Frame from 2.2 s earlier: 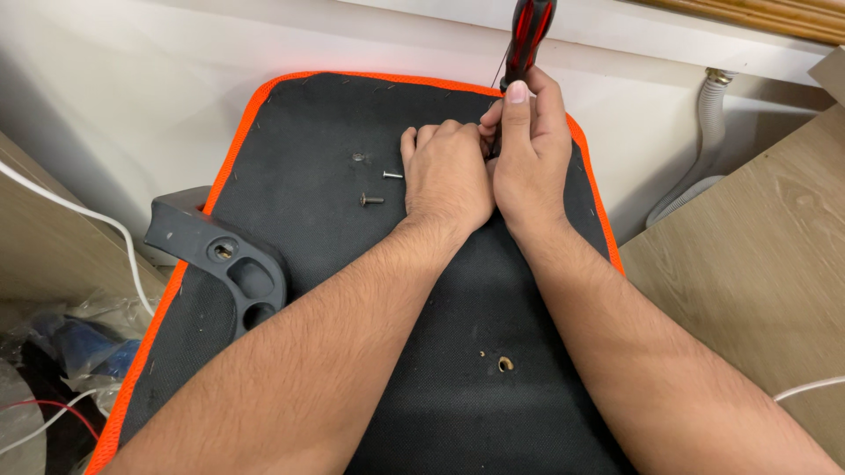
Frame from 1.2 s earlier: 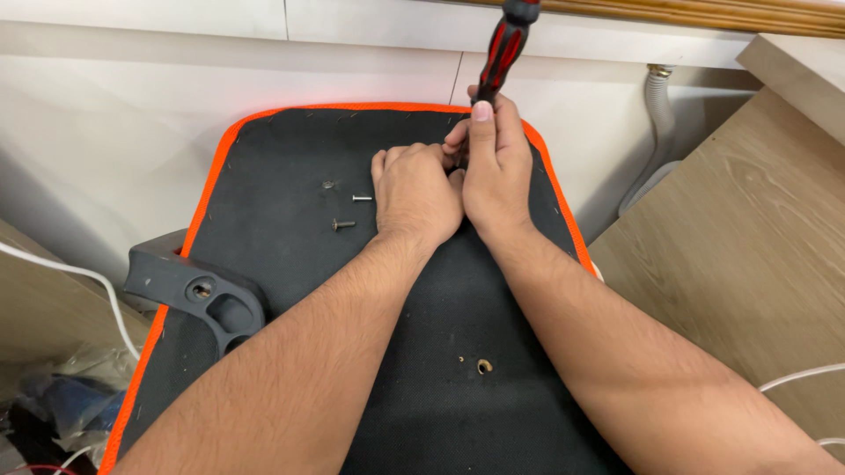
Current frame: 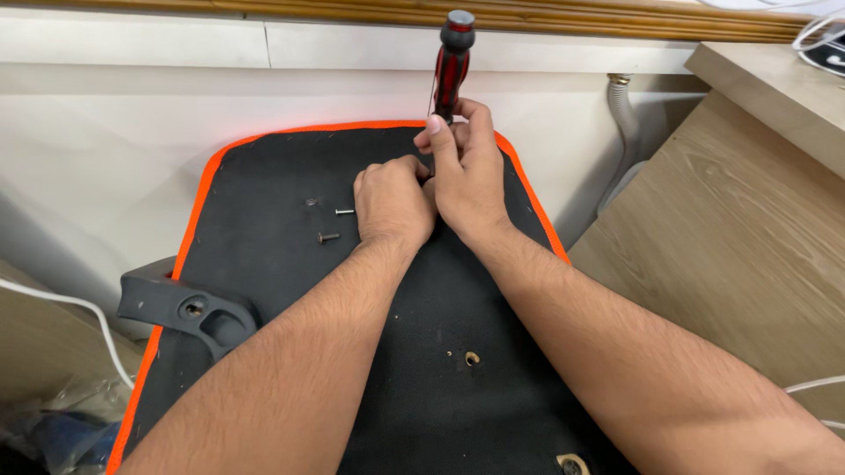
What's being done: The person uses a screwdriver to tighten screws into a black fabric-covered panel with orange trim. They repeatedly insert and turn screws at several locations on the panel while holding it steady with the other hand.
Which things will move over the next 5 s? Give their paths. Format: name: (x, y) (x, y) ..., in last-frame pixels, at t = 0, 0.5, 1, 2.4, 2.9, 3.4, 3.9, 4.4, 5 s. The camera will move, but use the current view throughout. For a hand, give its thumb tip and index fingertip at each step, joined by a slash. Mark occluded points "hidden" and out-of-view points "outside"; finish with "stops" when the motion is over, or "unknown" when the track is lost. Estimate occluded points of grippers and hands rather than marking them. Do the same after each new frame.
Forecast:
red and black screwdriver: (445, 106) (463, 110) (447, 114) (456, 114) (464, 114) (466, 111) (462, 112) (474, 116) (465, 114)
left hand: (431, 179)/(429, 183) (441, 179)/(432, 182) (436, 158)/(437, 156) (442, 153)/(437, 144) (443, 150)/(439, 153) (447, 154)/(440, 163) (448, 159)/(442, 164) (454, 162)/(443, 164) (447, 161)/(445, 157)
right hand: (434, 122)/(442, 108) (446, 122)/(452, 108) (438, 126)/(431, 110) (444, 126)/(435, 116) (448, 124)/(443, 108) (449, 121)/(451, 99) (453, 124)/(444, 113) (462, 130)/(451, 111) (443, 136)/(429, 135)

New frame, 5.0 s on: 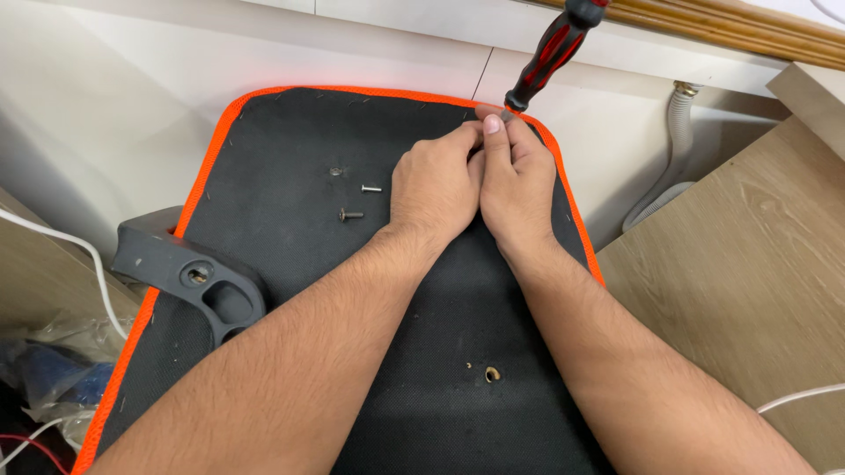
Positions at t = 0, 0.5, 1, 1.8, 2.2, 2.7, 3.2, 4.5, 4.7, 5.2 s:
red and black screwdriver: (520, 96) (514, 94) (482, 86) (526, 95) (524, 93) (533, 99) (542, 109) (554, 115) (555, 117) (553, 122)
left hand: (490, 144)/(487, 140) (478, 167)/(472, 154) (473, 162)/(466, 161) (468, 173)/(462, 158) (465, 178)/(459, 149) (466, 175)/(464, 157) (462, 173)/(467, 148) (462, 178)/(457, 144) (464, 182)/(455, 131) (464, 179)/(452, 138)
right hand: (493, 117)/(475, 113) (488, 115)/(469, 123) (471, 117)/(471, 115) (494, 116)/(487, 107) (492, 117)/(484, 107) (495, 122)/(491, 121) (501, 129)/(496, 128) (514, 131)/(505, 132) stops

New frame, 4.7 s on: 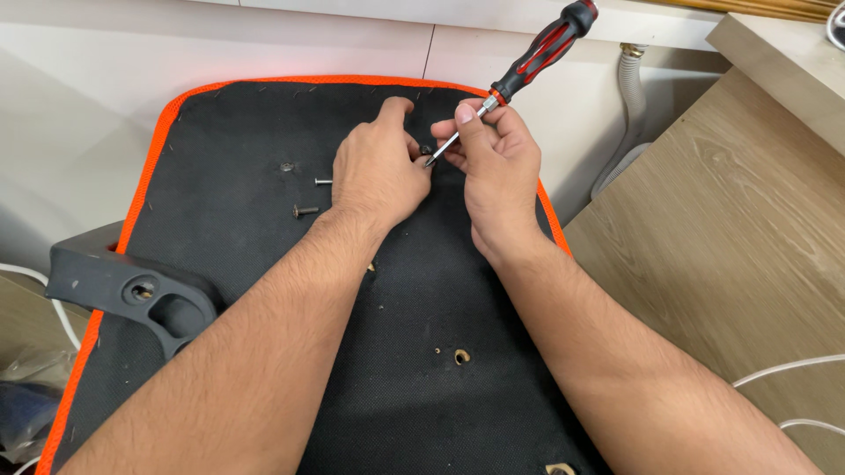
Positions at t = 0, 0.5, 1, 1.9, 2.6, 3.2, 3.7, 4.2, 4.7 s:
red and black screwdriver: (506, 87) (504, 93) (491, 85) (514, 98) (510, 81) (499, 82) (484, 70) (455, 72) (450, 78)
small dark screw: (425, 152) (425, 154) (408, 146) (424, 146) (430, 156) stops
left hand: (422, 165)/(407, 111) (422, 162)/(405, 119) (422, 155)/(403, 130) (431, 155)/(428, 131) (433, 166)/(430, 151) (431, 166)/(432, 150) (433, 164)/(429, 138) stops
right hand: (466, 108)/(458, 110) (467, 109)/(458, 113) (452, 110)/(447, 107) (476, 102)/(472, 90) (474, 97)/(469, 90) (461, 99)/(456, 91) (449, 101)/(447, 116) (429, 110)/(428, 111) (427, 119)/(427, 109)

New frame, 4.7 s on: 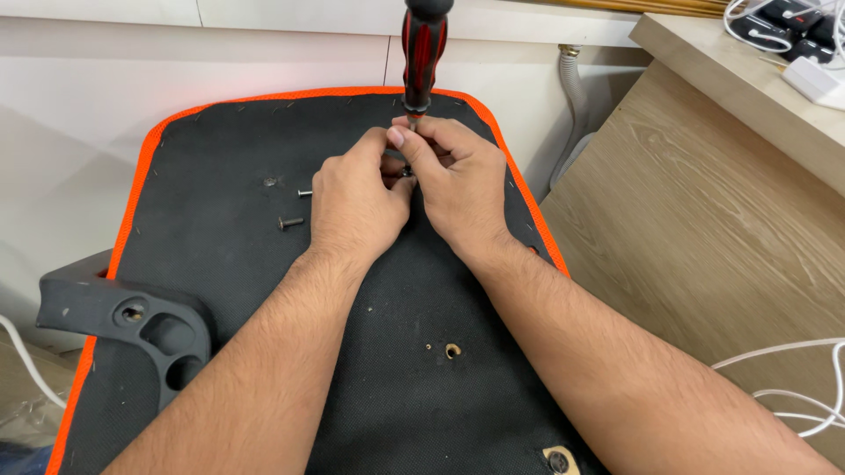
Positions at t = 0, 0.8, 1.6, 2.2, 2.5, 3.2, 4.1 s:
red and black screwdriver: (417, 95) (433, 91) (424, 88) (437, 91) (447, 93) stops
left hand: (409, 178)/(400, 149) (407, 174)/(394, 137) (418, 176)/(396, 130) (418, 179)/(401, 134) (418, 182)/(402, 135) (420, 183)/(406, 142) (413, 174)/(402, 145)
right hand: (399, 134)/(398, 125) (411, 126)/(397, 133) (410, 130)/(403, 123) (416, 134)/(407, 140) (418, 133)/(414, 115) (419, 132)/(414, 128) (406, 149)/(402, 134)

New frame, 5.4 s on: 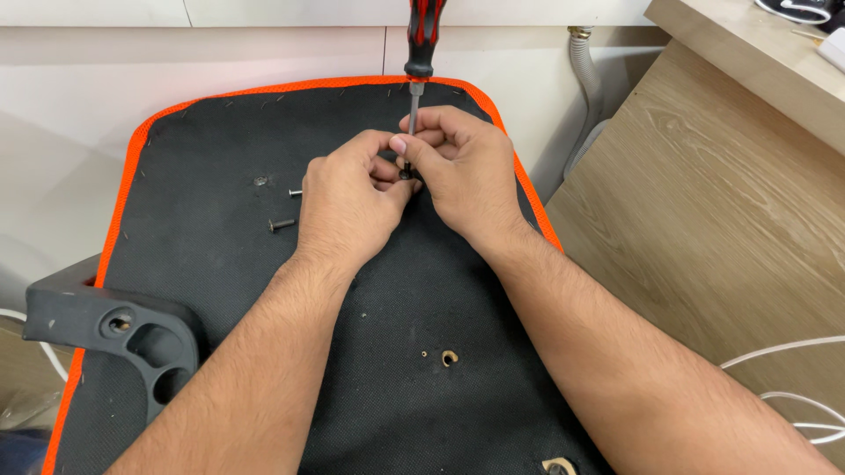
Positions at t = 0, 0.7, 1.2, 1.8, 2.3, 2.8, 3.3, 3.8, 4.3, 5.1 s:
red and black screwdriver: (419, 66) (412, 68) (455, 57) (439, 108) (443, 112) (454, 110) (455, 106) (452, 104) (436, 110) (464, 99)
small dark screw: (405, 175) (407, 173) (404, 164) (377, 143) (390, 151) (401, 158) (405, 163) (406, 164) (394, 174) (380, 167)
left hand: (411, 181)/(403, 151) (412, 176)/(402, 156) (405, 172)/(403, 153) (381, 147)/(384, 140) (396, 158)/(393, 151) (404, 164)/(400, 153) (412, 169)/(407, 156) (413, 169)/(410, 154) (402, 179)/(400, 169) (396, 172)/(388, 164)
right hand: (399, 138)/(403, 126) (403, 140)/(393, 119) (423, 120)/(420, 101) (415, 132)/(418, 97) (417, 130)/(424, 100) (423, 119)/(432, 101) (427, 109)/(424, 106) (436, 106)/(427, 85) (415, 116)/(403, 113) (446, 100)/(446, 78)

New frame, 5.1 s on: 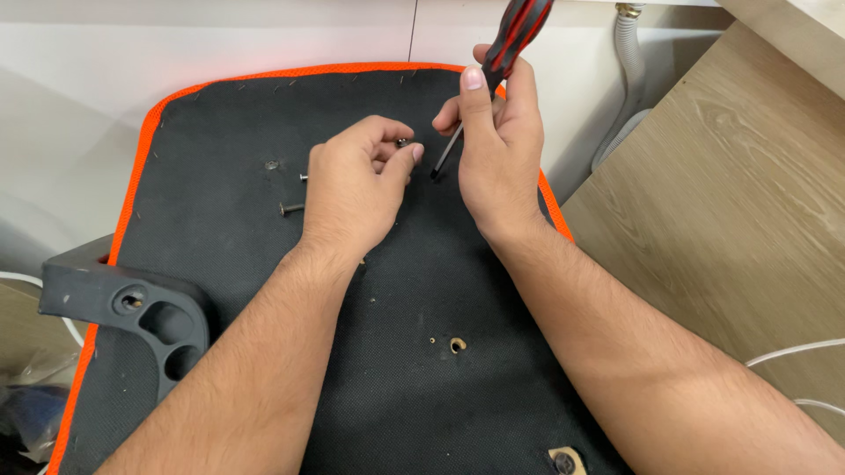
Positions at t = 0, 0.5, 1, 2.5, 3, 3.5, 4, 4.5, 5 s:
red and black screwdriver: (492, 74) (487, 75) (504, 79) (458, 73) (492, 68) (506, 71) (501, 66) (508, 74) (510, 74)
small dark screw: (401, 142) (418, 147) (446, 133) (434, 138) hidden hidden hidden hidden hidden
left hand: (418, 148)/(410, 140) (425, 149)/(427, 151) (451, 135)/(457, 132) (445, 138)/(429, 132) (450, 141)/(435, 141) (446, 141)/(432, 138) (436, 131)/(431, 127) (445, 97)/(435, 95) (443, 130)/(433, 122)
right hand: (474, 73)/(474, 51) (472, 76)/(471, 50) (485, 82)/(503, 40) (435, 87)/(436, 53) (472, 79)/(478, 46) (482, 78)/(491, 65) (479, 79)/(479, 66) (486, 85)/(484, 70) (489, 82)/(487, 66)

